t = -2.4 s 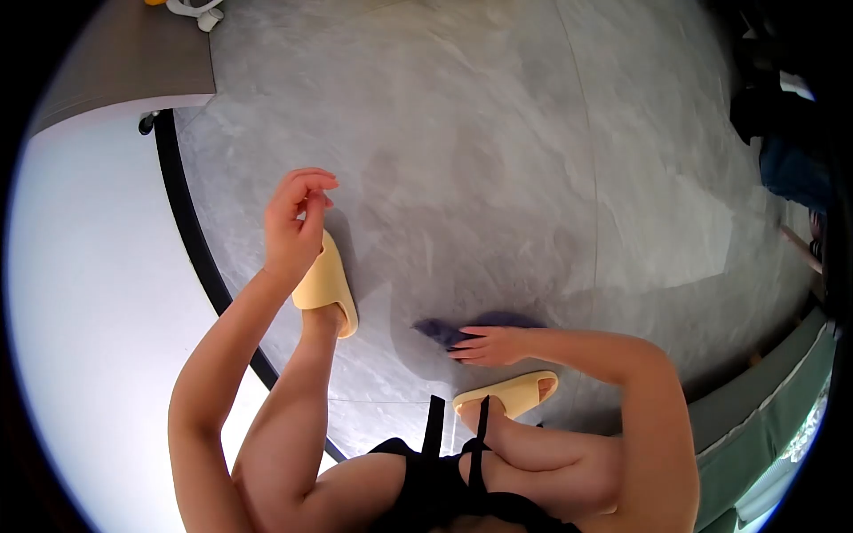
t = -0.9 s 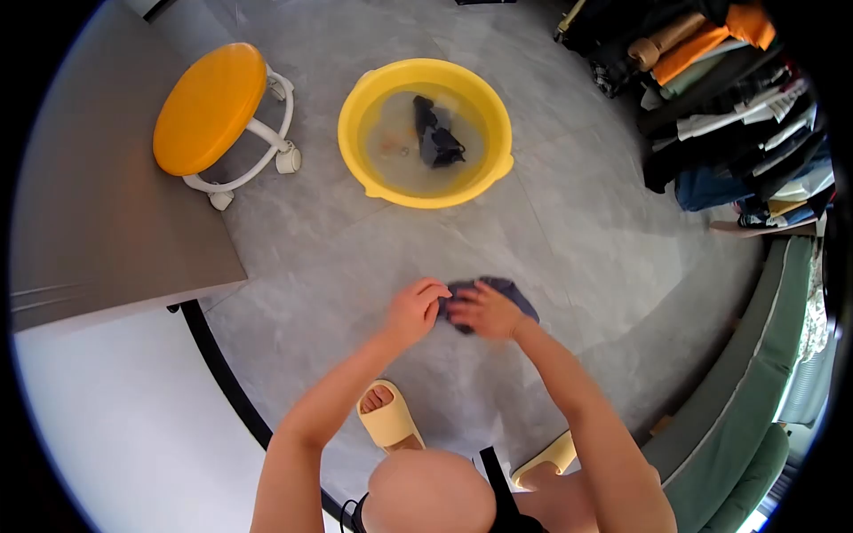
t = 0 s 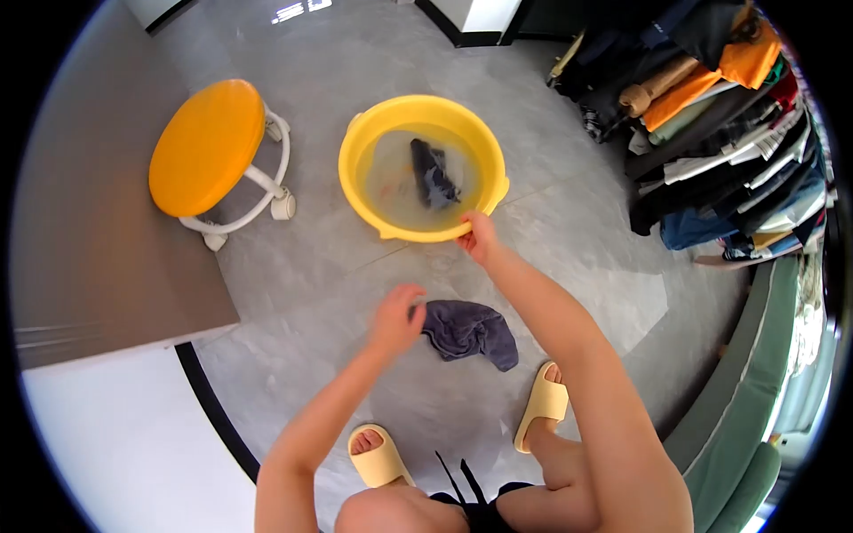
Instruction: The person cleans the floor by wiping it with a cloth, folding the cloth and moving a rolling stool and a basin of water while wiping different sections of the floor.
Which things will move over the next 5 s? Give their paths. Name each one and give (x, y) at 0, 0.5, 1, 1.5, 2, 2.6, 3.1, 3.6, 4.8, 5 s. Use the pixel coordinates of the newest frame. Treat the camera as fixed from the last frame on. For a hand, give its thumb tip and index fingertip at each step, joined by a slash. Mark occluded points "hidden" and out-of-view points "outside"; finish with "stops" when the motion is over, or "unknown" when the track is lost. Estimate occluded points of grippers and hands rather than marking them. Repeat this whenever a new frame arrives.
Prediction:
purple cleaning cloth: (467, 330) (457, 329) (459, 215) (506, 277) (481, 177) (429, 312) (322, 305) (342, 286) stops
yellow plastic basin: (422, 168) (419, 119) (417, 101) stops
orange rolling stool: (219, 157) (219, 157) (219, 157) (219, 157) (219, 157) (219, 157) (219, 157) (219, 157) (200, 150) (212, 167)
left hand: (422, 304)/(422, 290) (471, 361)/(492, 349) (466, 239)/(475, 217) (527, 293)/(534, 271) (492, 194)/(494, 173) (443, 333)/(434, 311) (351, 287)/(322, 287) (243, 329)/(229, 300) (236, 268)/(225, 264) (233, 270)/(201, 274)
right hand: (462, 211)/(459, 213) (465, 143)/(460, 146) (473, 100)/(460, 114) (577, 234)/(573, 226) (568, 253)/(565, 243) (482, 285)/(470, 274) (460, 293)/(443, 283) (439, 287)/(421, 275) (210, 142)/(227, 146) (227, 169)/(239, 170)

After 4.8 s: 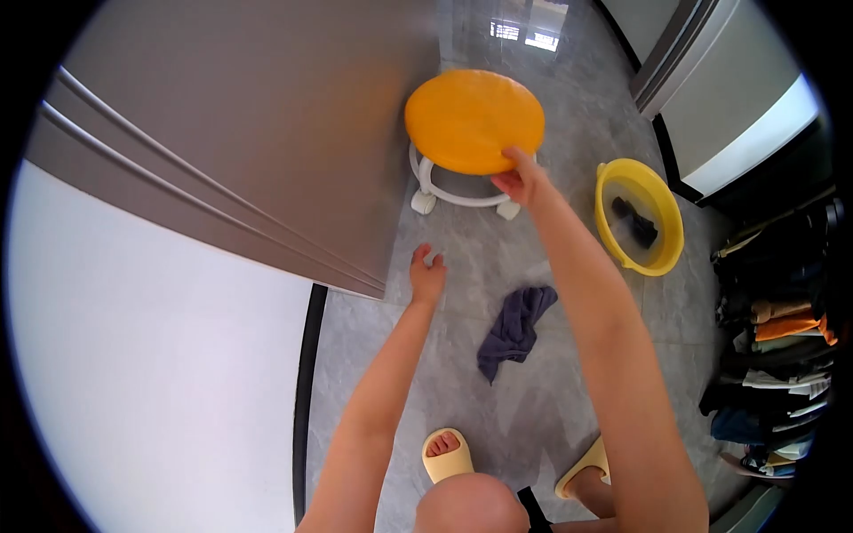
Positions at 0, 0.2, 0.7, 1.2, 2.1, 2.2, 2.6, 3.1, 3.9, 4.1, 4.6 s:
purple cleaning cloth: (513, 328) (513, 328) (513, 328) (513, 328) (513, 328) (513, 328) (513, 328) (520, 312) (570, 322) (571, 326) (573, 246)
yellow plastic basin: (640, 216) (640, 216) (640, 216) (640, 216) (640, 216) (640, 216) (640, 216) (640, 216) (639, 212) (637, 198) (632, 165)
orange rolling stool: (475, 133) (488, 162) (547, 189) (685, 233) (697, 358) (694, 361) (718, 414) stops
left hand: (440, 255)/(426, 242) (428, 251)/(397, 233) (449, 299)/(450, 302) (576, 296)/(574, 290) (522, 208)/(519, 210) (520, 209)/(513, 213) (508, 259)/(486, 239) (522, 358)/(535, 338) (571, 344)/(588, 335) (571, 345)/(579, 337) (587, 271)/(597, 246)
right hand: (506, 143)/(505, 153) (521, 185)/(517, 188) (612, 230)/(600, 220) (727, 307)/(722, 290) (706, 407)/(706, 396) (702, 408)/(701, 397) (668, 415)/(663, 411) (599, 299)/(597, 290) (642, 253)/(633, 251) (646, 239)/(637, 238) (651, 200)/(642, 201)

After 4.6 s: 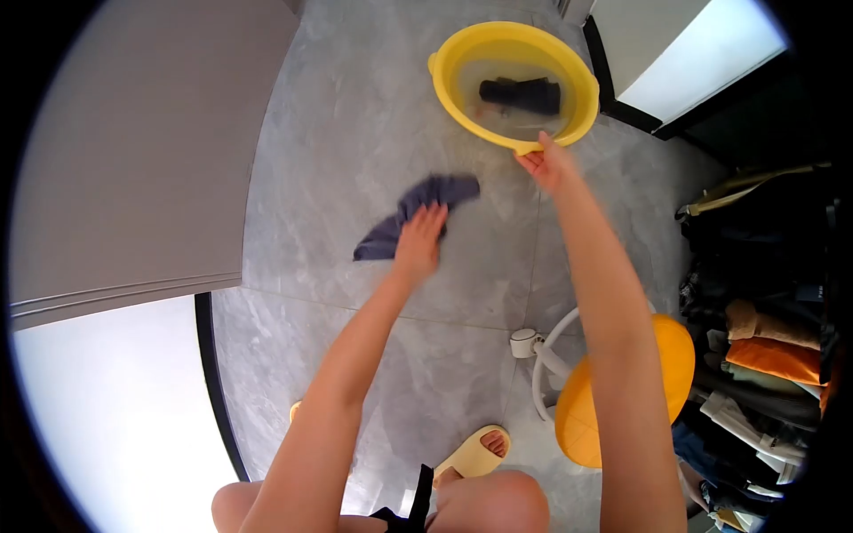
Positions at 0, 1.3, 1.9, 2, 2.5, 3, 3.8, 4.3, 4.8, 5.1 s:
purple cleaning cloth: (416, 213) (588, 209) (608, 258) (632, 224) (547, 187) (416, 141) (399, 88) (357, 183) (375, 53) (288, 131)
left hand: (434, 244)/(442, 212) (581, 229)/(598, 208) (609, 275)/(629, 267) (633, 239)/(647, 227) (539, 202)/(548, 175) (394, 155)/(415, 134) (373, 100)/(391, 85) (339, 195)/(353, 172) (353, 69)/(360, 47) (290, 137)/(281, 121)
right hand: (541, 133)/(529, 135) (602, 277)/(607, 265) (602, 307)/(623, 302) (598, 308)/(619, 302) (599, 307)/(621, 301) (592, 305)/(610, 287) (452, 227)/(467, 212) (485, 155)/(500, 163) (503, 142)/(516, 149) (502, 147)/(509, 151)

